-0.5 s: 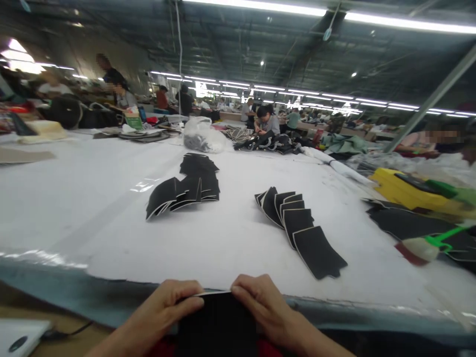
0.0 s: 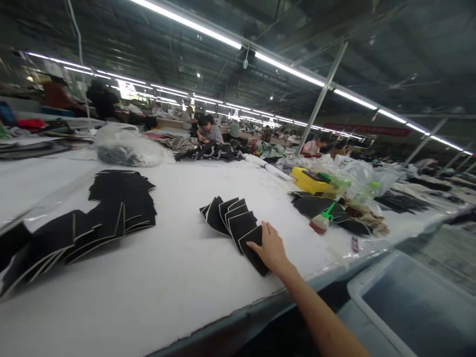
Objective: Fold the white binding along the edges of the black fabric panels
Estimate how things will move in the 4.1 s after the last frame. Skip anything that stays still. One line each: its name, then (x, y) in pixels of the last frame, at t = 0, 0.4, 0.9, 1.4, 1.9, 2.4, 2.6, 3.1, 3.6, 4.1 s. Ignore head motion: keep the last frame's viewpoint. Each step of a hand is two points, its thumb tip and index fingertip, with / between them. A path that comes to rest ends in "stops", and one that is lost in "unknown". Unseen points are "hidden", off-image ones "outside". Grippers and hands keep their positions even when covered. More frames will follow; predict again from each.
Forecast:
black fabric panel with white edge: (58, 303) (22, 253) stops
black fabric panel with white edge: (257, 250) (257, 265) outside outside outside outside outside outside outside outside
right hand: (249, 241)/(259, 224) (259, 235)/(257, 235) (179, 335)/(178, 343) outside outside outside outside outside outside outside

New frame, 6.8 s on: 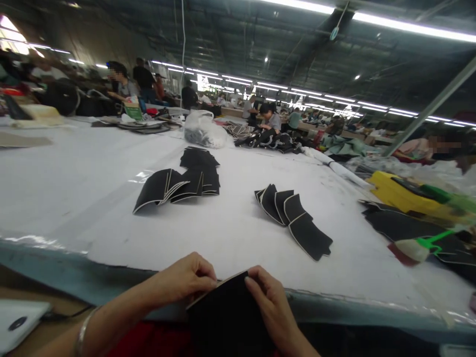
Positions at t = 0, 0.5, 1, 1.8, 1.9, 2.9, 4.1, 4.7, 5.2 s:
black fabric panel with white edge: (227, 319) (216, 348) outside outside outside outside outside (226, 356) (236, 310)
left hand: (219, 286)/(214, 297) (213, 307)/(210, 313) (212, 322)/(211, 326) (212, 306)/(207, 323) (209, 316)/(205, 329) (211, 324)/(206, 342) (226, 317)/(216, 336) (228, 320)/(219, 336) unknown
right hand: (245, 276)/(244, 286) (226, 315)/(221, 304) (218, 332)/(226, 325) (225, 319)/(226, 325) (224, 319)/(224, 323) (220, 318)/(220, 330) (240, 325)/(239, 323) (234, 313)/(238, 322) (243, 270)/(252, 292)

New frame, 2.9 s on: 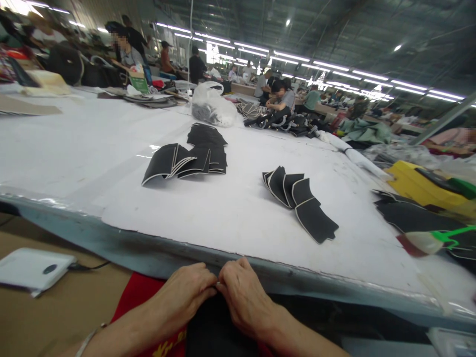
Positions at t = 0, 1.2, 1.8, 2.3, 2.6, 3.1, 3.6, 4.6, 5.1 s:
black fabric panel with white edge: (216, 325) (225, 317) (226, 314) (233, 278) (194, 221) (154, 164) stops
black fabric panel with white edge: (316, 220) (316, 220) (316, 220) (316, 220) (314, 213) (319, 210) (229, 250) (226, 263) (220, 278)
left hand: (214, 287)/(209, 301) (229, 283)/(219, 297) (230, 285)/(221, 297) unknown
right hand: (223, 283)/(222, 293) (241, 291)/(240, 289) (236, 280)/(239, 288) (247, 244)/(255, 264) (294, 216)/(311, 205) (322, 219)/(320, 217) (210, 281)/(213, 244) (219, 263)/(209, 246) (215, 272)/(219, 250)

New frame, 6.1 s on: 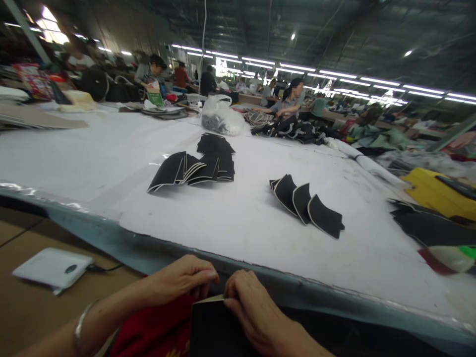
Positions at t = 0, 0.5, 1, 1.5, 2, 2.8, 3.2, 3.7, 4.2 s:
black fabric panel with white edge: (216, 327) (211, 332) (215, 335) (212, 341) (213, 344) (220, 348) (229, 348) (230, 351) (229, 344)
left hand: (221, 277)/(212, 296) (208, 293)/(201, 304) (214, 289)/(207, 312) (201, 319)/(201, 332) (200, 328)/(198, 332) (224, 318)/(223, 339) (225, 321)/(231, 336) (233, 319)/(226, 339) (234, 323)/(222, 340)
right hand: (231, 298)/(230, 304) (229, 295)/(231, 307) (233, 307)/(232, 313) (229, 311)/(228, 318) (229, 314)/(233, 323) (230, 316)/(232, 330) (234, 337)/(233, 321) (233, 325)/(239, 329) (244, 318)/(251, 333)

